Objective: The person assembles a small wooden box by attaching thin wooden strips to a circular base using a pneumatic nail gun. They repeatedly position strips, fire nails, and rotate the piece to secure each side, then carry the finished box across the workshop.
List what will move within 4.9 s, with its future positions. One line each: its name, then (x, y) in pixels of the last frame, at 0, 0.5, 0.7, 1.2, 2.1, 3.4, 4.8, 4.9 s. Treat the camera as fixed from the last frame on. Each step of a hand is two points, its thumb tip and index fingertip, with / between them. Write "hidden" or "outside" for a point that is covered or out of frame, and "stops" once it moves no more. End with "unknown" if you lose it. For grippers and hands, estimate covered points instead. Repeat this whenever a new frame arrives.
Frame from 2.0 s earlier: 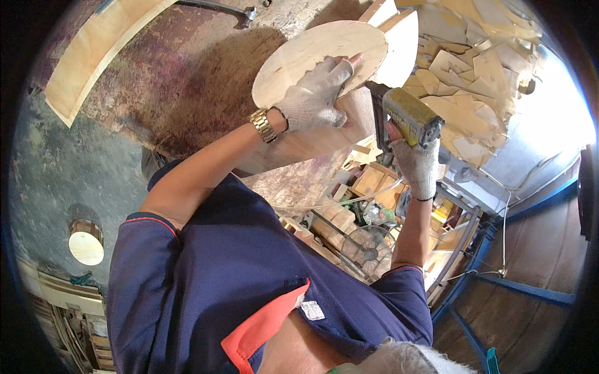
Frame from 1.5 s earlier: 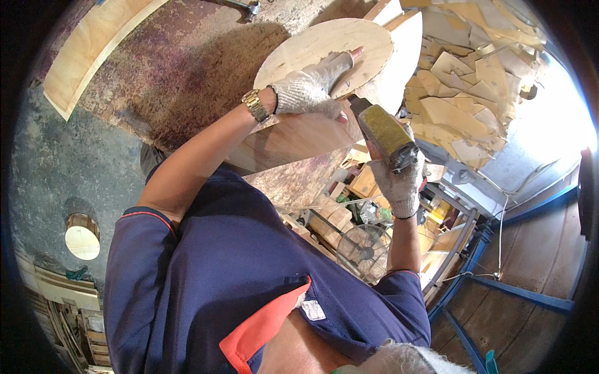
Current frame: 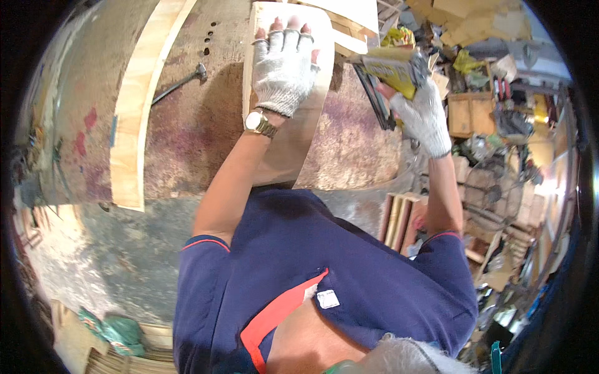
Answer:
round wooden box: (290, 65) (279, 51) (279, 51) (281, 51) (267, 46) (285, 47) stops
yellow pneumatic nail gun: (391, 75) (380, 49) (384, 49) (365, 51) (354, 128) (369, 48) (279, 17) (281, 16)
thin plywood strip: (285, 150) (283, 144) (283, 144) (285, 144) (235, 139) (241, 104) (245, 110) (246, 108)
left hand: (312, 53)/(309, 24) (303, 33)/(304, 11) (305, 31)/(303, 9) (304, 31)/(301, 11) outside (308, 4)/(304, 2) outside outside
right hand: (381, 87)/(385, 71) (368, 47)/(359, 26) (357, 41)/(344, 19) (353, 68)/(361, 45) (341, 129)/(347, 119) (352, 54)/(355, 45) (304, 22)/(308, 14) (308, 23)/(310, 15)

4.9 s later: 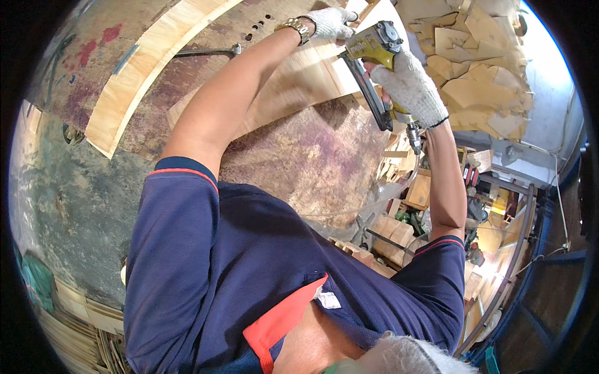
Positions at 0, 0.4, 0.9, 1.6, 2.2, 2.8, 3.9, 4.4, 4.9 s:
round wooden box: (312, 70) (323, 64) (336, 59) (301, 77) (276, 75) (276, 80) (271, 93) (272, 86) (275, 81)
yellow pneumatic nail gun: (374, 59) (382, 79) (389, 113) (310, 181) stops
thin plywood strip: (262, 108) (262, 104) (255, 104) (188, 137) (179, 124) (292, 27) (292, 23) (318, 58) (174, 118)
left hand: (354, 35)/(355, 24) (356, 41)/(357, 32) (352, 43)/(346, 29) (273, 77)/(258, 52) (224, 127)/(207, 115) (250, 97)/(222, 69) (212, 111)/(199, 91) (269, 92)/(259, 67) (182, 113)/(187, 108)
right hand: (369, 69)/(371, 63) (379, 91)/(378, 79) (381, 125)/(382, 109) (339, 78)/(361, 62) (272, 44)/(298, 23) (267, 50)/(287, 26) (257, 62)/(283, 28) (254, 51)/(280, 24) (274, 62)/(310, 33)

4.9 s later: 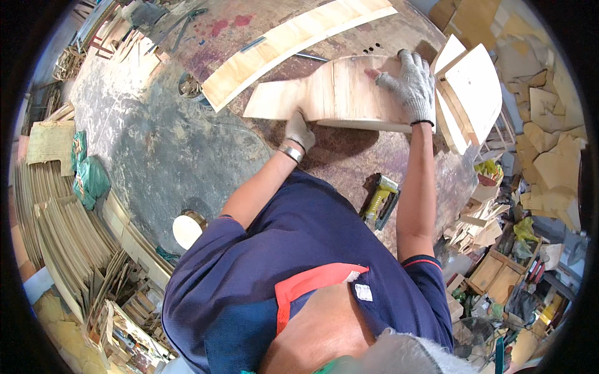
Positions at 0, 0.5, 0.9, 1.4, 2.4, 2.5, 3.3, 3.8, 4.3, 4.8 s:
round wooden box: (370, 93) (362, 98) (401, 108) (387, 148) (335, 150) (335, 152) (272, 270) (258, 300) (271, 342) (277, 365)
thin plywood strip: (281, 99) (440, 109) (275, 100) (331, 8) (354, 34) (354, 34) hidden hidden hidden hidden
left hand: (289, 100)/(295, 99) (363, 103)/(369, 90) (273, 109)/(277, 106) (313, 21)/(317, 32) (328, 113)/(333, 131) (335, 118)/(338, 136) (327, 265)/(316, 265) (315, 303)/(307, 303) (315, 357)/(308, 355) outside
right hand: (369, 74)/(402, 58) (397, 74)/(419, 66) (435, 103)/(450, 111) (442, 160)/(454, 161) (382, 232)/(383, 216) (378, 226)/(378, 214) (221, 309)/(230, 302) (216, 327)/(224, 323) (238, 357)/(249, 355) (246, 365)/(255, 363)

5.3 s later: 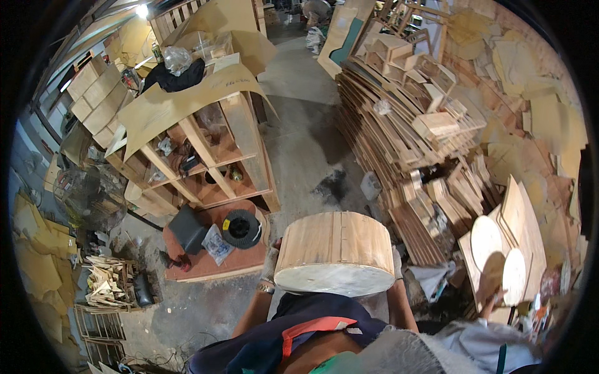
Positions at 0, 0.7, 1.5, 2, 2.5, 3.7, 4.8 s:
round wooden box: (335, 253) (331, 140) (304, 76) (307, 61) (290, 46) (288, 29) (285, 21)
left hand: (276, 246)/(284, 239) (294, 118)/(298, 121) (277, 75)/(281, 77) (286, 51)/(288, 55) (269, 47)/(273, 48) (272, 30)/(275, 32) (275, 21)/(277, 22)
right hand: (393, 243)/(381, 241) (378, 159)/(368, 159) (330, 70)/(324, 74) (326, 61)/(321, 63) (306, 42)/(302, 44) (299, 26)/(298, 28) (296, 18)/(295, 20)

